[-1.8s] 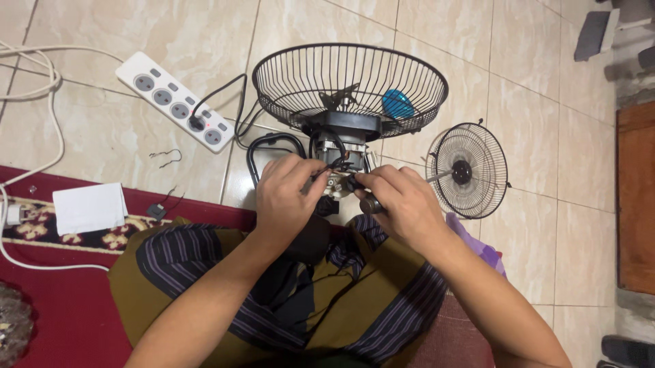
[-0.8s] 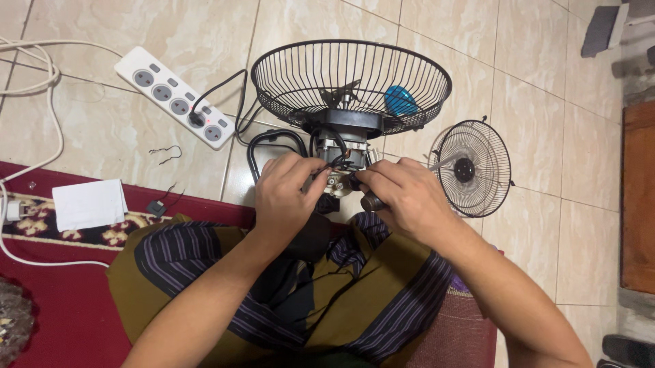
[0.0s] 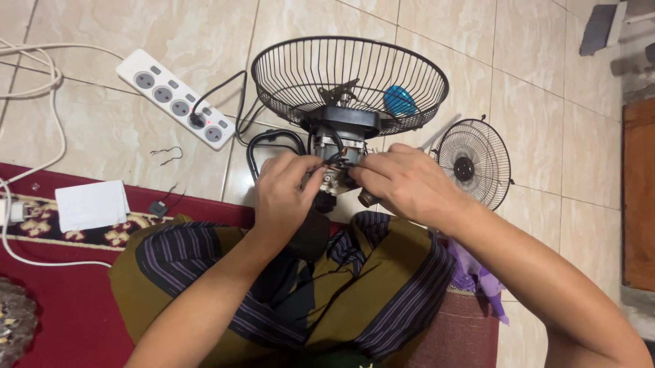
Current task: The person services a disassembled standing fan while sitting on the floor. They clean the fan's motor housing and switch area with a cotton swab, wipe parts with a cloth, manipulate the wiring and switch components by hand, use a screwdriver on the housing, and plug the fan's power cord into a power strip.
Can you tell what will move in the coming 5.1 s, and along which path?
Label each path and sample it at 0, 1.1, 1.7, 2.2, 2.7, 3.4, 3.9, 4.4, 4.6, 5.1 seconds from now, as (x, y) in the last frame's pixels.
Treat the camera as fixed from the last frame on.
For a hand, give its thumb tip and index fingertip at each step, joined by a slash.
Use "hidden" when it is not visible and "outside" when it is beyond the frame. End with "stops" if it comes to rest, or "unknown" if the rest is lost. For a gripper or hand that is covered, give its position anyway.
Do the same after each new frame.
black fan with exposed motor and rear grille: (345, 120) (347, 90) (343, 80) (344, 83) (346, 90) (341, 123) (339, 130) (341, 137) (346, 140) (352, 147)
screwdriver with black and amber handle: (372, 195) outside outside outside outside (541, 199) (439, 257) (443, 251) (446, 258) (449, 274)
left hand: (322, 169)/(318, 162) (328, 149)/(325, 137) (324, 135)/(321, 120) (323, 140)/(320, 127) (323, 148)/(320, 135) (323, 181)/(318, 173) (320, 189)/(315, 180) (320, 193)/(316, 186) (323, 196)/(321, 190) (326, 206)/(325, 199)
right hand: (371, 190)/(355, 174) outside outside outside outside (587, 194)/(587, 187) (462, 261)/(486, 251) (460, 253)/(483, 248) (466, 260)/(486, 257) (472, 279)/(490, 274)

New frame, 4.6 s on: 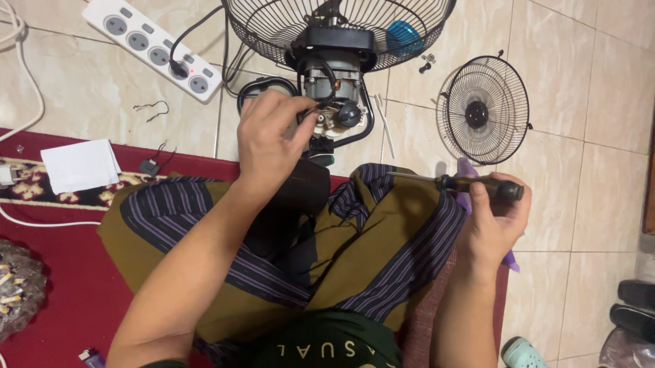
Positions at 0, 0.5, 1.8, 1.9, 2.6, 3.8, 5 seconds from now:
screwdriver with black and amber handle: (453, 183) (456, 200) (455, 197) (456, 196) (456, 190) (452, 198) (432, 197)
left hand: (314, 115)/(310, 105) (318, 124)/(315, 115) (320, 130)/(317, 119) (321, 131)/(318, 121) (322, 134)/(323, 121) (329, 130)/(323, 122) (329, 129)/(325, 120)
right hand: (475, 184)/(497, 178) (481, 202)/(501, 196) (483, 201)/(502, 195) (482, 201)/(502, 194) (482, 193)/(500, 187) (484, 203)/(498, 196) (458, 231)/(488, 217)

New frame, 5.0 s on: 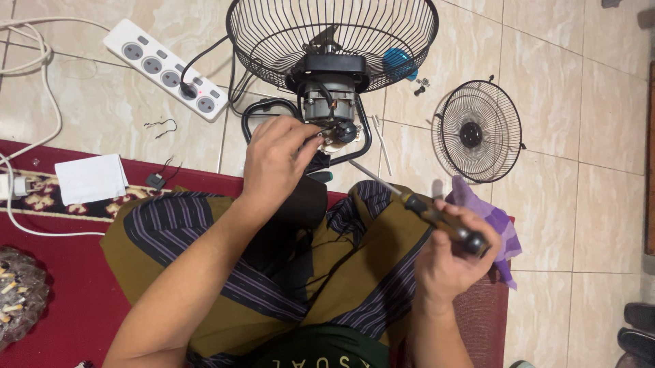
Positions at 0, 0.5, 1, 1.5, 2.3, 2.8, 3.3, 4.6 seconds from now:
screwdriver with black and amber handle: (416, 203) (381, 203) (369, 201) (361, 195) (410, 206) (466, 182) (442, 143) (409, 140)
left hand: (319, 140)/(314, 131) (318, 140)/(313, 129) (316, 136)/(311, 127) (314, 136)/(310, 125) (312, 139)/(309, 131) (317, 135)/(315, 127) (319, 131)/(314, 119) (317, 123)/(310, 111)
right hand: (439, 236)/(468, 223) (375, 236)/(414, 224) (353, 231)/(389, 218) (344, 225)/(373, 210) (410, 249)/(448, 234) (481, 201)/(515, 196) (469, 131)/(465, 133) (410, 130)/(416, 138)

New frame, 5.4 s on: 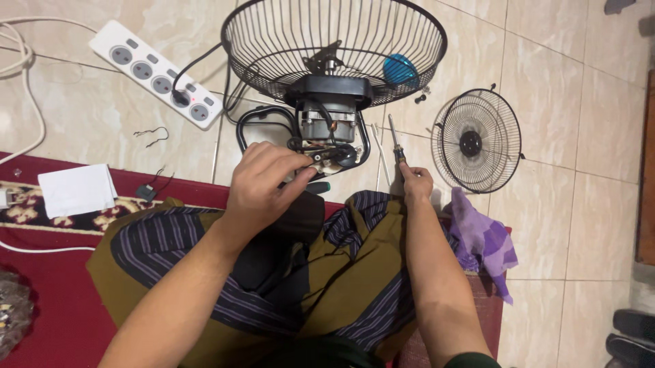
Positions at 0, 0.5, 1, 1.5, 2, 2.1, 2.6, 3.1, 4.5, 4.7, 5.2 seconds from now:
black power plug with cord: (180, 98) (180, 98) (180, 98) (180, 98) (162, 88) (161, 88) (159, 87) (163, 105) (205, 156) stops
left hand: (312, 171)/(305, 162) (259, 143)/(250, 137) (152, 83)/(148, 61) (91, 64)/(112, 26) (97, 69)/(118, 39) (97, 69)/(121, 38) (105, 71)/(122, 42) (111, 80)/(126, 49) (326, 205)/(313, 179) (326, 202)/(321, 186) (325, 185)/(322, 175)
right hand: (398, 149)/(406, 160) (415, 148)/(425, 154) (269, 224)/(270, 221) (124, 83)/(129, 56) (108, 54)/(117, 46) (110, 51)/(118, 46) (118, 52)/(121, 53) (117, 76)/(130, 70) (342, 252)/(343, 245) (351, 238)/(349, 229) (353, 205)/(353, 186)

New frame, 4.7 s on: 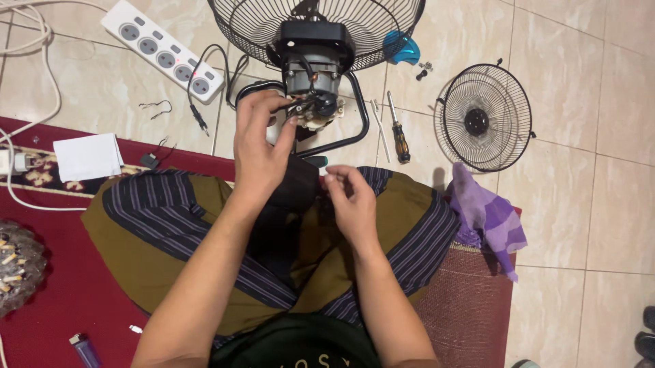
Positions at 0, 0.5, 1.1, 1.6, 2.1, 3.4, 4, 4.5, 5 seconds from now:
black fan with exposed motor and rear grille: (313, 37) (316, 37) (315, 33) (319, 33) (319, 18) outside (319, 17) (320, 17) (322, 23)
left hand: (291, 121)/(284, 102) (293, 108)/(290, 98) (289, 94)/(284, 89) (292, 95)/(286, 89) (292, 86)/(288, 76) (282, 49)/(277, 43) (291, 82)/(288, 73) (287, 82)/(286, 75) (289, 97)/(285, 81)
right hand: (329, 177)/(328, 170) (328, 139)/(330, 123) (333, 129)/(333, 120) (340, 124)/(339, 116) (345, 107)/(343, 99) (335, 72)/(332, 68) (341, 108)/(341, 101) (336, 110)/(336, 105) (336, 118)/(336, 112)

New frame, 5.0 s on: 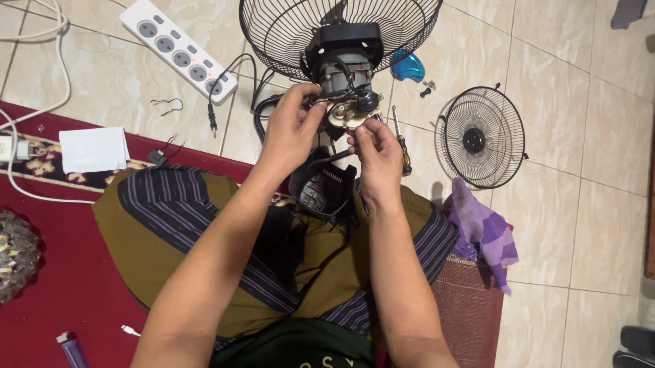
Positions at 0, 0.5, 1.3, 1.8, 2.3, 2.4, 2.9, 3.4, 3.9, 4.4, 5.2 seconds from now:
black fan with exposed motor and rear grille: (345, 38) (345, 42) (349, 45) (347, 45) (349, 41) (348, 41) (351, 34) (339, 26) (320, 17) (313, 23) (313, 24)
small black capacitor: hidden (334, 134) (343, 140) (351, 173) (311, 164) (311, 162) hidden hidden hidden hidden hidden
left hand: (321, 105)/(317, 89) (319, 110)/(312, 94) (323, 128)/(318, 116) (330, 139)/(326, 130) (321, 134)/(321, 128) (322, 129)/(320, 122) (345, 99)/(344, 81) (343, 69)/(347, 58) (307, 56)/(317, 47) (299, 61)/(305, 52) (282, 79)/(273, 59)
right hand: (360, 128)/(359, 122) (332, 143)/(342, 132) (337, 149)/(358, 134) (337, 176)/(354, 165) (300, 172)/(309, 152) (301, 170)/(306, 151) (346, 148)/(355, 134) (342, 121)/(353, 108) (340, 113)/(347, 103) (342, 120)/(351, 115) (336, 130)/(340, 126)

